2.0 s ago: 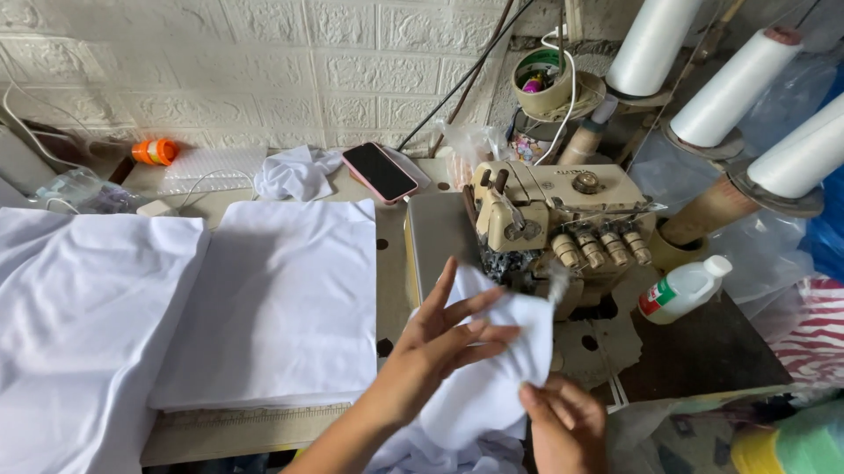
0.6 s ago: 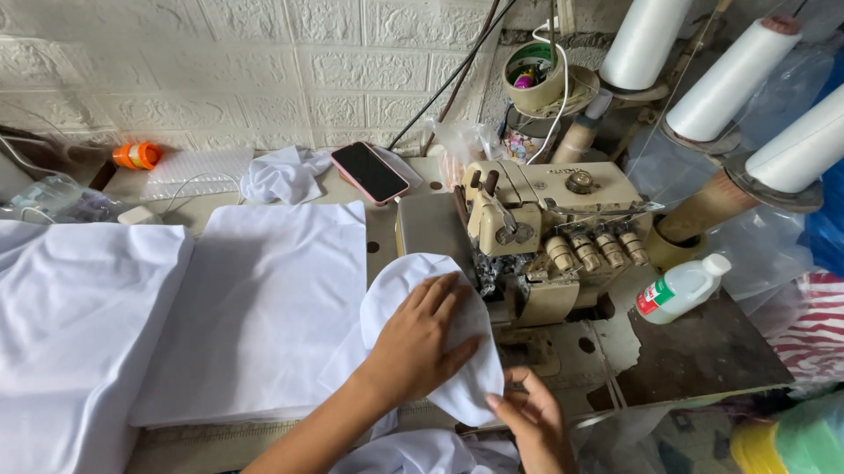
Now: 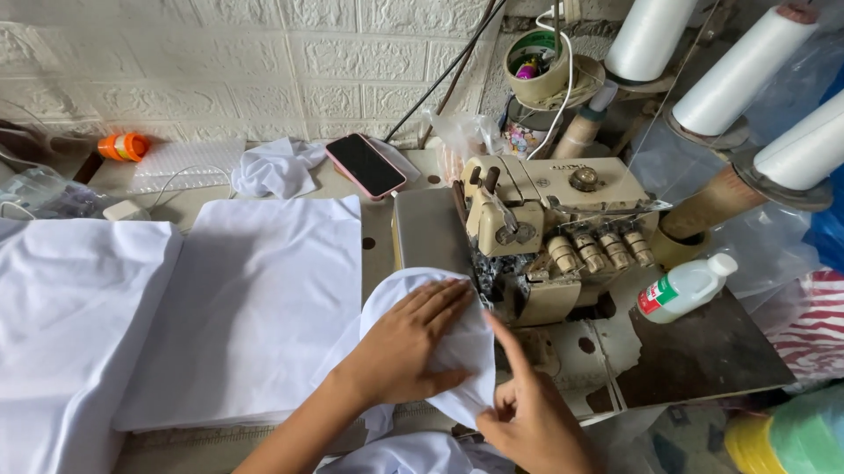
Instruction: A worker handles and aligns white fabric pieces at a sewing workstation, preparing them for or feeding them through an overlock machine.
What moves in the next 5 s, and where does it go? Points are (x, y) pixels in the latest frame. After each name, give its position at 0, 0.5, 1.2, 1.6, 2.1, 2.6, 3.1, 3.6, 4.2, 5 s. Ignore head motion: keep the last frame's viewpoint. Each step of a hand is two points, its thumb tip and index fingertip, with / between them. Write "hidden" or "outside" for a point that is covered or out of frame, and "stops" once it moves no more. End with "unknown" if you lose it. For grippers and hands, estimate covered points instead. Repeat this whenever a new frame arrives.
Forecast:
white fabric piece: (429, 342) (432, 321) (421, 315) (434, 376) (414, 388) (421, 385) (411, 355) (420, 349) (427, 353) (389, 314)
left hand: (474, 377)/(473, 292) (480, 350)/(466, 250) (401, 326)/(407, 318) (412, 372)/(412, 340) (363, 342)/(333, 360) (351, 315)/(366, 338) (332, 310)/(330, 339) (354, 343)/(371, 348) (377, 397)/(389, 371) (364, 394)/(379, 343)
right hand: (491, 420)/(484, 312) (502, 377)/(515, 347) (513, 347)/(497, 345) (481, 361)/(443, 376) (522, 469)/(494, 412) (359, 472)/(355, 420) (491, 456)/(504, 412) (485, 438)/(522, 428) (493, 454)/(513, 446) (417, 346)/(413, 289)

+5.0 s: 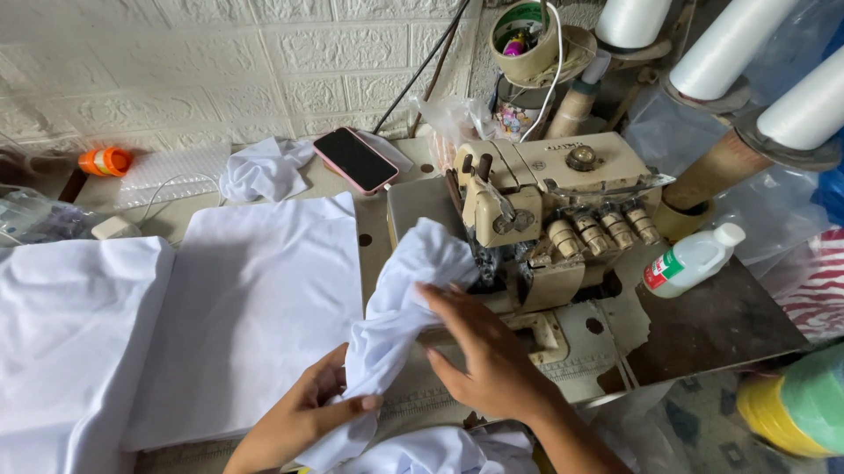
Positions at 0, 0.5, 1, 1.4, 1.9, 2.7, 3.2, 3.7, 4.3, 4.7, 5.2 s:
white fabric piece: (396, 316) (442, 388) outside outside outside outside outside outside outside outside hidden
white fabric piece: (257, 313) (257, 313) (257, 313) (257, 313) (261, 322) (260, 321) (261, 322) (263, 311) (256, 306) (246, 284) (376, 448)
left hand: (378, 403)/(389, 348) (402, 446)/(409, 417) (338, 450)/(336, 414) (327, 425)/(336, 414) (324, 415)/(328, 412) (328, 410)/(329, 406) (330, 406)/(333, 401) (258, 359)/(266, 358) (234, 377)/(232, 353) (66, 353)/(75, 336) outside
right hand: (428, 349)/(419, 292) (515, 338)/(504, 322) outside/(490, 473) outside/(425, 469) (347, 408)/(351, 403) (342, 400)/(339, 404) (347, 400)/(344, 403) (361, 417)/(357, 422) (287, 339)/(279, 336) (291, 225)/(298, 226) (767, 311)/(722, 268)

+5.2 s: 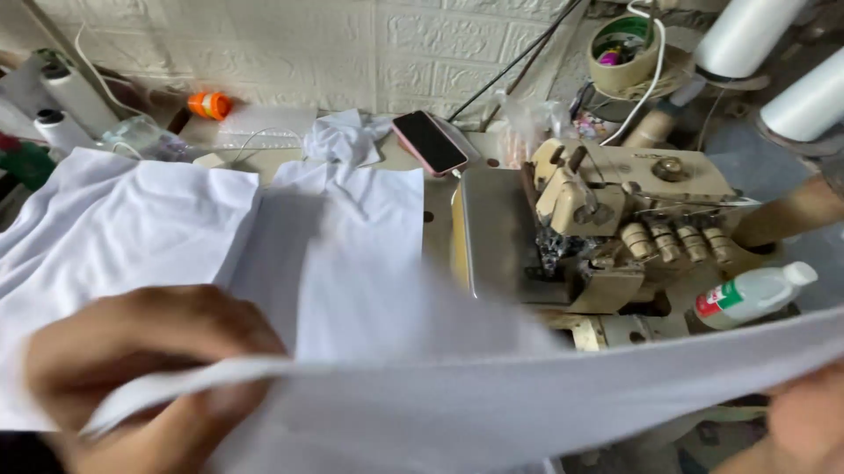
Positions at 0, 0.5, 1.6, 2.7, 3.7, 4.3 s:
white fabric piece: (435, 382) (472, 347) (474, 359) (523, 358) (535, 345) (640, 360)
left hand: (253, 362)/(250, 340) (484, 292)/(483, 260) (507, 318)/(471, 273) (492, 369)/(507, 390) (570, 431)/(562, 394) (578, 349)/(591, 327)
right hand: (837, 327)/(793, 286) (553, 286)/(561, 281) (542, 414)/(542, 406) (587, 391)/(582, 388) (577, 311)/(565, 328) (665, 324)/(641, 314)

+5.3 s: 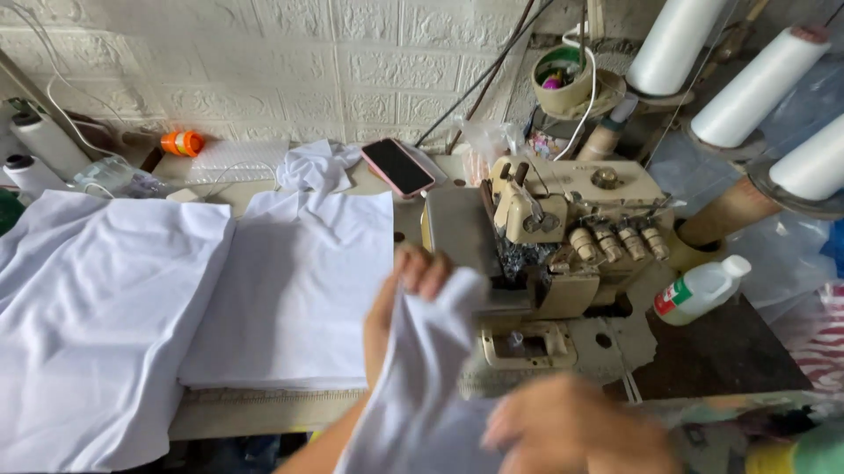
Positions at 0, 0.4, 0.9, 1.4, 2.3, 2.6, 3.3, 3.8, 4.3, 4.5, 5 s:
white fabric piece: (419, 382) (434, 393) (442, 369) (425, 352) (458, 375) (466, 396) (479, 403) (488, 375) (459, 299) (448, 283) (510, 377)
left hand: (407, 265)/(413, 290) (354, 276)/(369, 322) (444, 306)/(439, 279) (511, 330)/(502, 300) (477, 316)/(440, 279) (435, 369)/(407, 383) (452, 403)/(472, 422) (438, 449)/(456, 400) (470, 324)/(471, 310) (467, 288)/(468, 282) (500, 418)/(491, 411)
right hand: (535, 397)/(513, 391) (545, 426)/(526, 397) (512, 311)/(507, 303) (522, 339)/(530, 316) (515, 401)/(509, 380) (525, 421)/(518, 423) (550, 448)/(545, 449) (551, 428)/(555, 436) (527, 297)/(525, 303) (536, 285)/(533, 285) (560, 291)/(555, 311)

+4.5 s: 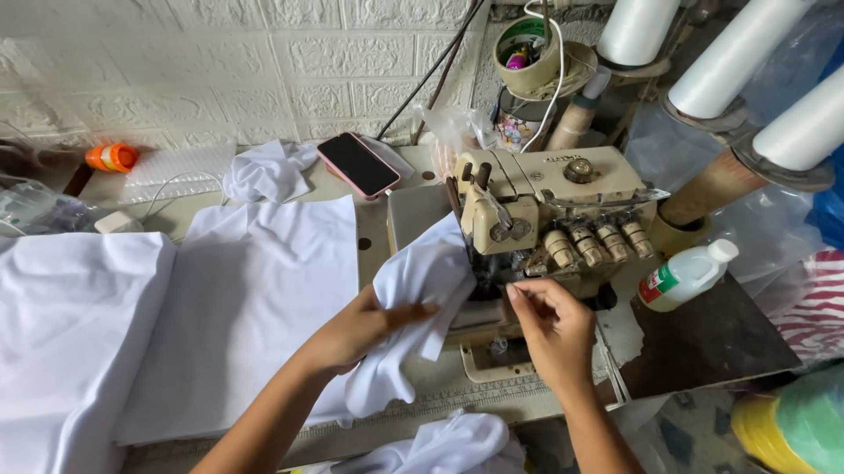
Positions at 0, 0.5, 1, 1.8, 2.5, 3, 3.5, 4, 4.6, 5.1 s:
white fabric piece: (411, 303) (488, 400) (557, 434) (474, 456) (477, 416) (430, 409) (409, 351) (420, 331) (407, 320) (445, 390)
left hand: (432, 310)/(435, 297) (478, 455)/(469, 440) (505, 451)/(502, 436) (465, 387)/(464, 405) (423, 400)/(434, 402) (402, 305)/(408, 290) (450, 295)/(442, 292) (496, 336)/(464, 252) (452, 378)/(460, 374) (399, 363)/(396, 374)
right hand: (510, 295)/(508, 295) (539, 295)/(534, 318) (641, 347)/(636, 387) (511, 441)/(526, 419) (568, 376)/(539, 359) (523, 426)/(523, 395) (475, 369)/(462, 322) (499, 361)/(518, 333) (503, 347)/(478, 369) (498, 410)/(493, 442)

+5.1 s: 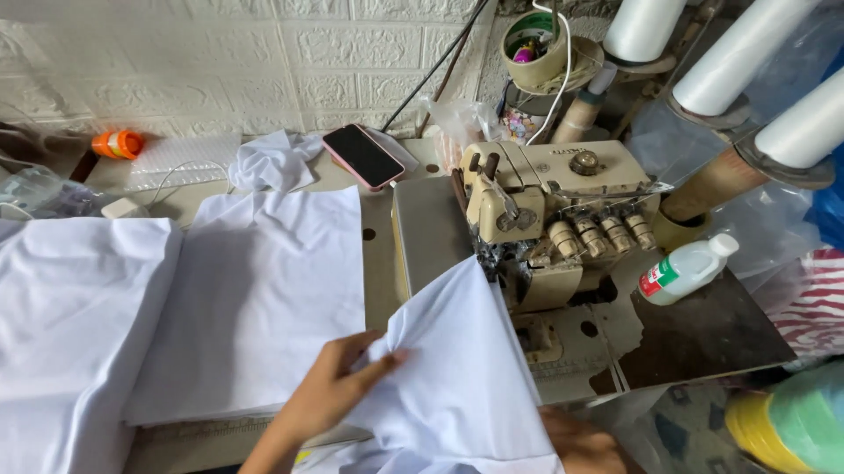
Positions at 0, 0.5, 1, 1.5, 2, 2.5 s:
white fabric piece: (448, 375) (417, 353) (427, 335) (444, 333) (447, 322) (419, 295)
left hand: (404, 348)/(401, 359) (367, 306)/(371, 316) (338, 303)/(343, 347) (378, 338)/(393, 341) (406, 381)/(410, 371) (385, 358)/(380, 342)
right hand: (500, 395)/(494, 426) (505, 425)/(496, 422) (499, 422)/(510, 410) (513, 423)/(516, 385) (539, 414)/(531, 371) (488, 364)/(484, 344)

